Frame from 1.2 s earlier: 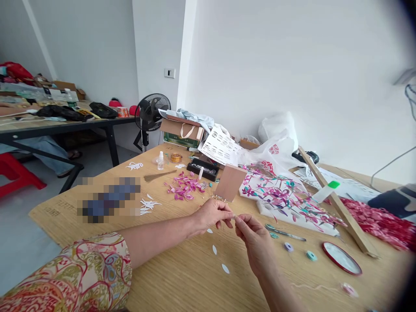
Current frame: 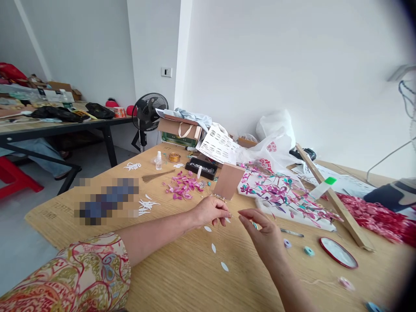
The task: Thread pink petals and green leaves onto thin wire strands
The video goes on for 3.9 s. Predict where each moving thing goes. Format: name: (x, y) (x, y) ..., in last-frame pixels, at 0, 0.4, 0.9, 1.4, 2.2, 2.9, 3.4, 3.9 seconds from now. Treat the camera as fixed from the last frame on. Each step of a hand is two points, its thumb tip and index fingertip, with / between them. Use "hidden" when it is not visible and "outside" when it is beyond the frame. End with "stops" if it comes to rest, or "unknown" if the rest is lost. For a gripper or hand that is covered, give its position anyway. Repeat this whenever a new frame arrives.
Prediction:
white petal on thin wire: (228, 220) (228, 221) (229, 224) (229, 225) (229, 226) (229, 224) (232, 221) (236, 211)
thin pale pink thread: (317, 281) (317, 281) (317, 281) (317, 281) (317, 281) (268, 269) (267, 263) (288, 287)
left hand: (232, 215)/(231, 219) (232, 216)/(231, 220) (234, 219)/(232, 224) (234, 220)/(232, 224) (235, 221)/(231, 225) (235, 221)/(231, 223) (237, 218)/(233, 220) (242, 208)/(237, 209)
right hand: (243, 216)/(240, 215) (238, 218)/(235, 223) (236, 220)/(235, 226) (236, 222)/(236, 228) (234, 221)/(234, 228) (242, 224)/(243, 230) (278, 260)/(275, 262) (279, 261)/(276, 269)

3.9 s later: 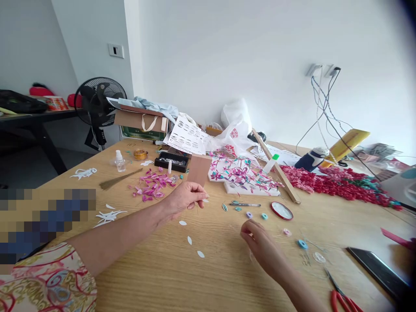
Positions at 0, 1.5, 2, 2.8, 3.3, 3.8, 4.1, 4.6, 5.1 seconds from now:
white petal on thin wire: (205, 200) (219, 208) (207, 192) (256, 220) (240, 222) (191, 197) (197, 205) (196, 210) (194, 209)
thin pale pink thread: (250, 251) (234, 221) (239, 230) (261, 220) (255, 219) (230, 204) (234, 238) (223, 209) (221, 217)
left hand: (210, 196)/(206, 198) (224, 201)/(218, 202) (212, 188)/(205, 189) (265, 212)/(256, 211) (248, 218)/(242, 219) (195, 193)/(192, 194) (201, 200)/(197, 201) (201, 204)/(197, 206) (199, 204)/(195, 206)
right hand: (243, 232)/(242, 240) (250, 232)/(246, 220) (269, 237)/(266, 246) (267, 223)/(261, 230) (274, 215)/(269, 220) (272, 217)/(270, 216) (250, 216)/(242, 203) (250, 207)/(249, 216) (267, 214)/(266, 213)

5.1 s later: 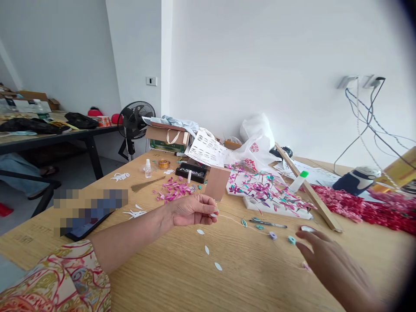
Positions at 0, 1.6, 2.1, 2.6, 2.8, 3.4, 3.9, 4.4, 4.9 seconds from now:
white petal on thin wire: (214, 215) (229, 223) (242, 233) (240, 238) (241, 241) (242, 242) (242, 244) (242, 246) (241, 248)
thin pale pink thread: (240, 224) (237, 225) (246, 229) (254, 244) (249, 238) (248, 236) (249, 240) stops
left hand: (219, 210)/(215, 212) (239, 217)/(233, 219) (252, 227)/(244, 230) (253, 234)/(244, 236) (254, 235)/(245, 237) (255, 237)/(247, 239) (253, 239)/(248, 242) (248, 246)/(249, 246) (249, 247)/(247, 247)

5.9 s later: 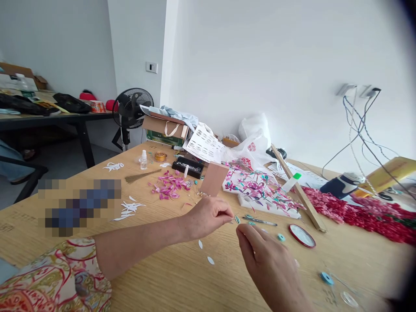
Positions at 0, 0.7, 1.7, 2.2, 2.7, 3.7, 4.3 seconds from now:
white petal on thin wire: (232, 220) (235, 229) (228, 224) (231, 229) (232, 229) (227, 225) (231, 231)
left hand: (234, 219)/(234, 224) (242, 227)/(240, 228) (234, 218)/(234, 221) (231, 227)/(234, 235) (241, 225)/(237, 228) (235, 220)/(232, 224) (241, 228)/(236, 229)
right hand: (242, 232)/(238, 242) (237, 225)/(239, 235) (230, 227)/(229, 235) (238, 238)/(237, 248) (237, 227)/(238, 239) (236, 239)/(232, 245) (239, 231)/(237, 241)

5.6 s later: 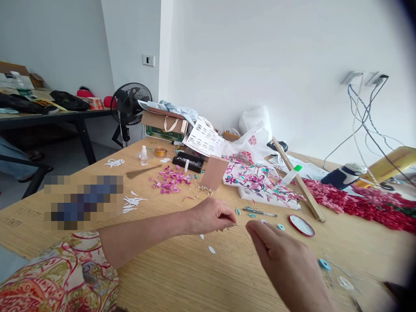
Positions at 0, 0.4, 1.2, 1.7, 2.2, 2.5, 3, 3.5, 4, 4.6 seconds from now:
white petal on thin wire: (234, 225) (232, 223) (234, 227) (235, 231) (230, 223) (235, 231) (230, 221) (237, 231) (231, 218) (230, 211)
thin pale pink thread: (242, 225) (236, 222) (239, 223) (244, 228) (234, 227) (239, 230) (232, 223) (241, 223) (231, 222) (234, 211)
left hand: (233, 225)/(236, 230) (241, 218)/(237, 220) (242, 224)/(239, 224) (237, 230)/(238, 234) (239, 219)/(235, 221) (235, 231)/(237, 236) (237, 216)/(236, 220) (242, 230)/(240, 233) (232, 218)/(234, 223) (235, 209)/(233, 213)
right hand: (250, 229)/(245, 235) (240, 225)/(236, 233) (240, 224)/(237, 234) (250, 229)/(246, 237) (237, 233)/(234, 242) (243, 232)/(240, 242) (234, 228)/(231, 236) (243, 220)/(243, 230) (235, 226)/(234, 237) (233, 213)/(232, 220)

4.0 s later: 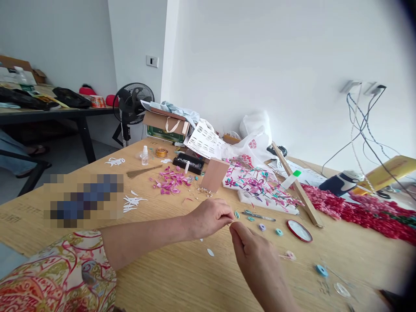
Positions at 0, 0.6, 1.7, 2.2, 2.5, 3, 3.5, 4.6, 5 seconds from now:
white petal on thin wire: (231, 221) (230, 213) (226, 210) (226, 210) (227, 211) (225, 212) (225, 212) (226, 221) (223, 207)
thin pale pink thread: (231, 224) (234, 213) (274, 247) (275, 247) (275, 248) (275, 247) (274, 247) (231, 217) (227, 210)
left hand: (232, 220)/(234, 226) (235, 212)/(233, 215) (229, 207)/(229, 211) (230, 208)/(232, 210) (231, 208)/(231, 212) (231, 206)/(227, 211) (230, 208)/(228, 212) (226, 219)/(227, 224) (228, 204)/(226, 208)
right hand: (235, 229)/(233, 239) (234, 215)/(232, 223) (231, 206)/(231, 209) (231, 207)/(231, 212) (231, 207)/(231, 212) (229, 208)/(229, 213) (229, 209)/(230, 213) (233, 214)/(230, 222) (229, 216)/(227, 221)

